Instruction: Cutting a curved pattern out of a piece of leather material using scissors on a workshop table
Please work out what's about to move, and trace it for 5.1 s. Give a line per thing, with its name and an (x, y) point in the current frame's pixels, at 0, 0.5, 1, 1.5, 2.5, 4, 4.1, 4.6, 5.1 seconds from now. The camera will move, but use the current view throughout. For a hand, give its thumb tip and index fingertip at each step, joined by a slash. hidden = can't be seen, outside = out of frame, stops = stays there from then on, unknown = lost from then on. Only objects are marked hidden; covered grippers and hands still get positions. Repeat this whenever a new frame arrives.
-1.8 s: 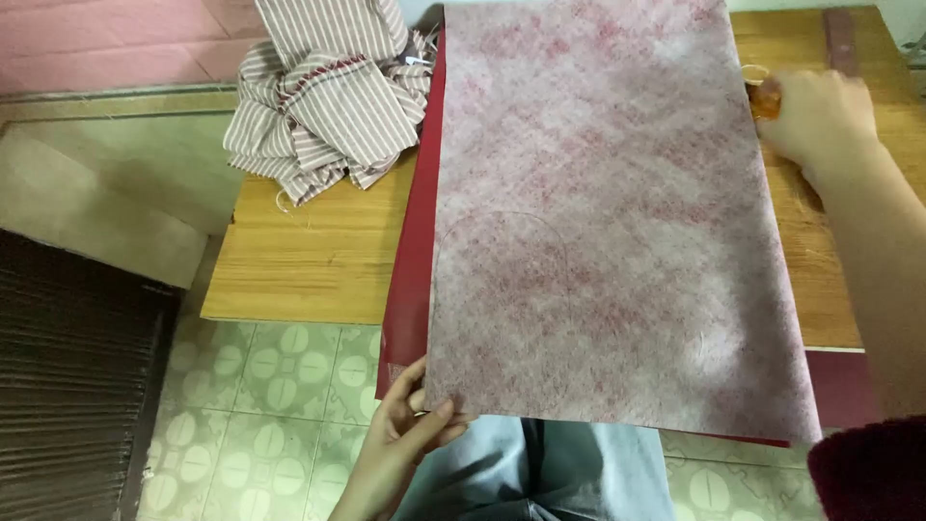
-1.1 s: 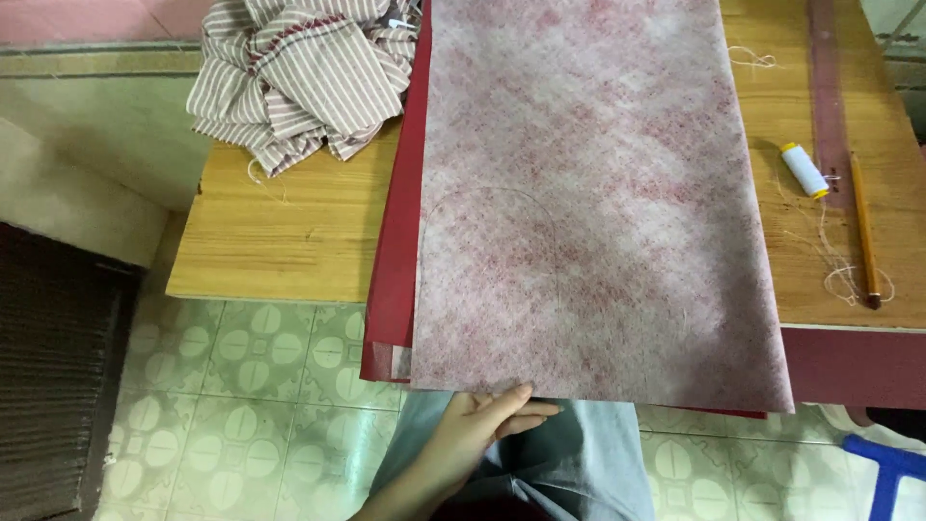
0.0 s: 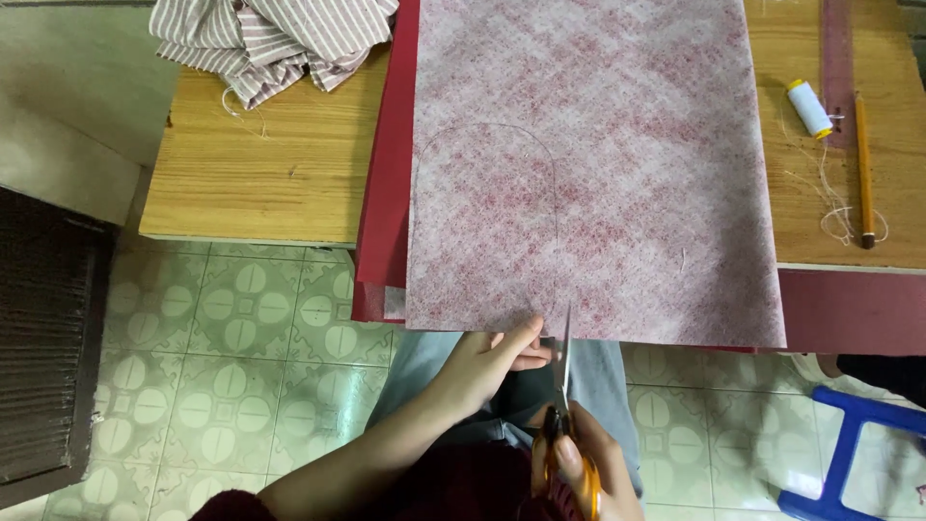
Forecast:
orange-handled scissors: (558, 412) (556, 390) (555, 387) (557, 386) (555, 382) (557, 345) (558, 347) (559, 344) (561, 321)
large leather sheet with mottled pink backing: (589, 137) (586, 143) (585, 146) (582, 149) (582, 159) (574, 157) stops
left hand: (538, 320)/(551, 345) (541, 323)/(563, 354) (540, 326)/(567, 357) (537, 326)/(565, 354) (536, 323)/(565, 356) (534, 323)/(523, 358) (534, 323)/(535, 355) (533, 321)/(526, 359) (530, 321)/(558, 336)
right hand: (559, 439)/(529, 441) (547, 407)/(521, 403) (537, 402)/(524, 394) (532, 398)/(528, 406) (525, 393)/(524, 398) (524, 348)/(546, 392) (527, 349)/(542, 388) (525, 349)/(539, 390) (534, 323)/(549, 366)

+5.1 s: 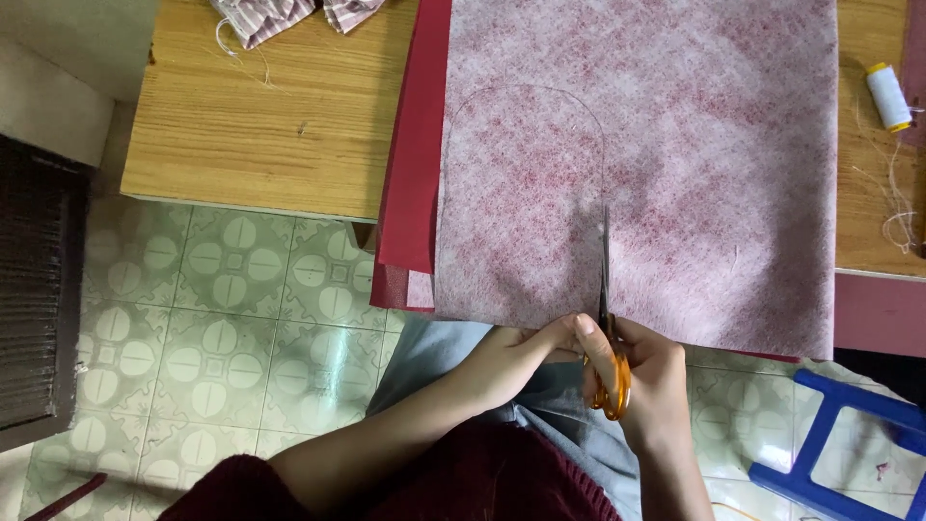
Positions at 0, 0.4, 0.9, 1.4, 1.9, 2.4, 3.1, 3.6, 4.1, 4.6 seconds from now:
orange-handled scissors: (608, 321) (607, 319) (607, 318) (608, 308) (612, 288) (610, 289) (617, 255) stops
left hand: (572, 319)/(598, 335) (573, 319)/(599, 333) (573, 319)/(601, 335) (578, 318)/(607, 328) (586, 322)/(606, 318) stops
right hand: (577, 322)/(590, 368) (576, 319)/(586, 363) (575, 318)/(597, 368) (581, 306)/(587, 363) (582, 284)/(582, 331) (579, 288)/(577, 329) (598, 250)/(600, 299) (591, 251)/(595, 300) stops

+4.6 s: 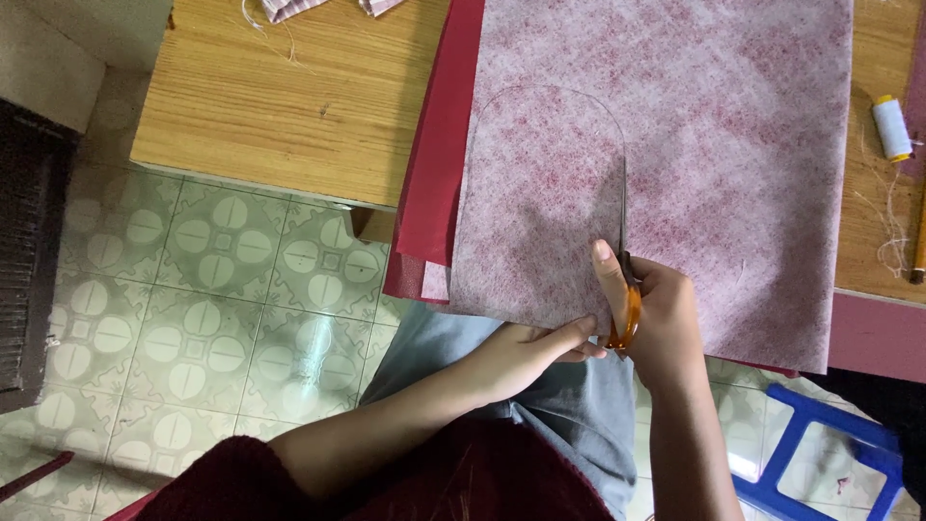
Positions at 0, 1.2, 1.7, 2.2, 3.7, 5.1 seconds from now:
orange-handled scissors: (627, 258) (635, 237) (646, 214) (648, 204) (657, 174) (654, 162)
large leather sheet with mottled pink backing: (661, 137) (663, 134) (664, 131) (666, 123) (675, 109) (674, 103)
left hand: (601, 324)/(617, 322) (606, 322)/(619, 322) (602, 328)/(603, 347) (597, 323)/(587, 353) (556, 290)/(580, 324) (556, 290)/(577, 336)
right hand: (600, 251)/(604, 302) (601, 224)/(609, 291) (622, 200)/(627, 276) (625, 189)/(628, 263) (645, 171)/(668, 256) (645, 163)/(658, 243)

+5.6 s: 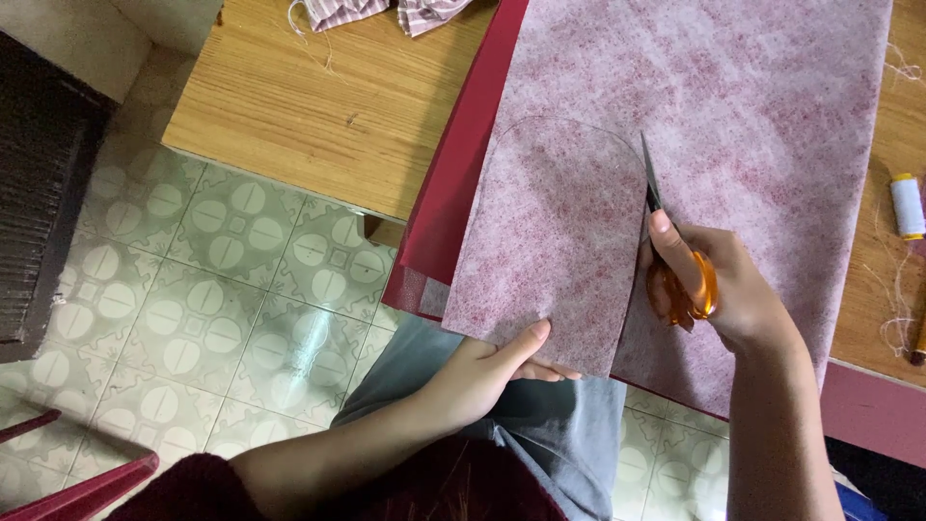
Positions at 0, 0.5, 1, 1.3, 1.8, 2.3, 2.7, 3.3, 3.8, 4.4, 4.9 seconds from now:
orange-handled scissors: (660, 214) (661, 214) (666, 209) (663, 207) (660, 207) (659, 206) (659, 207) (660, 207) (668, 209) (683, 207) (676, 188)
large leather sheet with mottled pink backing: (687, 159) (686, 159) (688, 157) (688, 154) (688, 156) (688, 156) (688, 156) (689, 155) (688, 154) (688, 148) (690, 141)
left hand: (547, 326)/(569, 364) (544, 326)/(567, 379) (549, 325)/(569, 378) (548, 325)/(563, 381) (526, 313)/(477, 348) (517, 313)/(491, 340) (513, 311)/(522, 328) (512, 311)/(520, 326) (510, 309)/(488, 333) (510, 302)/(516, 339) (511, 300)/(532, 351)
right hand: (651, 214)/(658, 296) (651, 216)/(673, 301) (667, 209)/(666, 288) (661, 207)/(677, 295) (658, 208)/(665, 281) (659, 209)/(669, 288) (659, 214)/(669, 283) (656, 216)/(679, 285) (661, 220)/(693, 282) (691, 201)/(704, 271) (678, 179)/(710, 253)

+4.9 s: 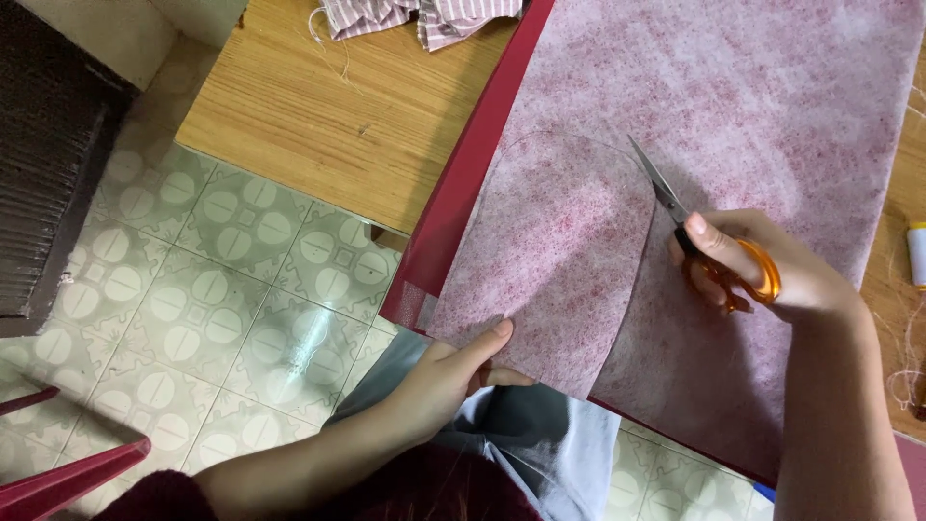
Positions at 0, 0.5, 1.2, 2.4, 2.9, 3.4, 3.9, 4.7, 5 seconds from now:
orange-handled scissors: (686, 226) (685, 223) (706, 209) (694, 185) (689, 161) (687, 156) (664, 148) (653, 127) (650, 122)
large leather sheet with mottled pink backing: (703, 179) (712, 166) (708, 152) (703, 130) (697, 112) (686, 104) (683, 64) (678, 22) (673, 12)
left hand: (509, 325)/(527, 378) (504, 321)/(518, 374) (497, 318)/(519, 374) (493, 315)/(523, 347) (493, 317)/(521, 350) (489, 319)/(511, 360) (491, 320)/(515, 356) (486, 319)/(498, 296) (486, 325)/(499, 312)
right hand: (688, 218)/(717, 293) (689, 225)/(720, 280) (703, 225)/(685, 254) (694, 206)/(679, 226) (696, 178)/(677, 207) (701, 166)/(672, 198) (667, 168)/(714, 175) (665, 153)/(640, 167) (668, 151)/(636, 161)

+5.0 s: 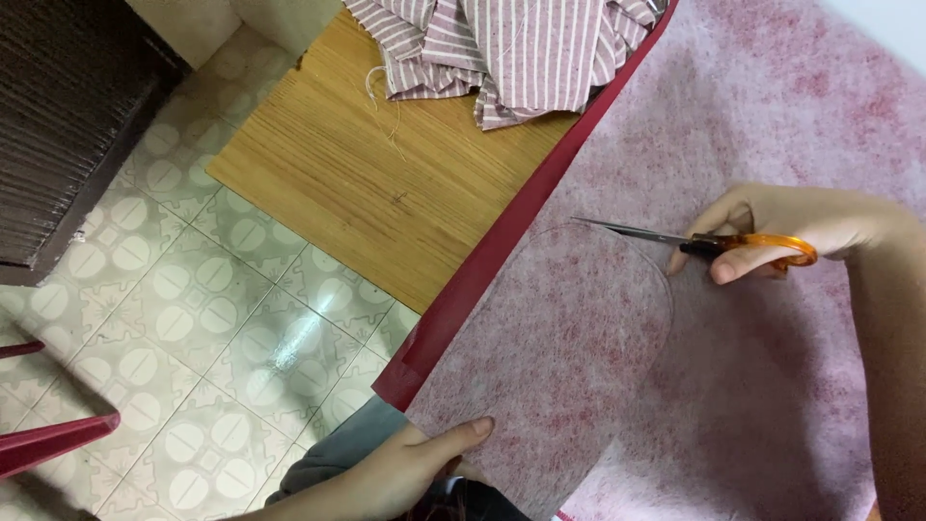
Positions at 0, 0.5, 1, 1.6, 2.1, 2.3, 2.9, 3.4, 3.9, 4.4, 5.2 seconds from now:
orange-handled scissors: (697, 245) (688, 227) (676, 220) (651, 221) (764, 152) outside outside outside outside outside outside
large leather sheet with mottled pink backing: (755, 177) (750, 141) (751, 124) (743, 127) outside stops
arch-shaped leather piece: hidden hidden hidden (551, 357) (538, 345) (553, 330) (676, 255) (915, 97) outside outside outside
left hand: (484, 426)/(499, 407) (487, 424)/(501, 429) (487, 422)/(479, 399) (484, 421)/(489, 386) (477, 405)/(473, 381) (503, 374)/(496, 369) (632, 330)/(666, 272) (789, 139)/(750, 131) (845, 183)/(806, 164) (851, 221)/(847, 161) (856, 45)/(866, 116)
right hand: (712, 284)/(674, 277) (704, 272)/(663, 263) (689, 261)/(658, 257) (665, 264)/(658, 262) (747, 207)/(722, 182) (865, 267)/(862, 196) outside outside outside outside outside

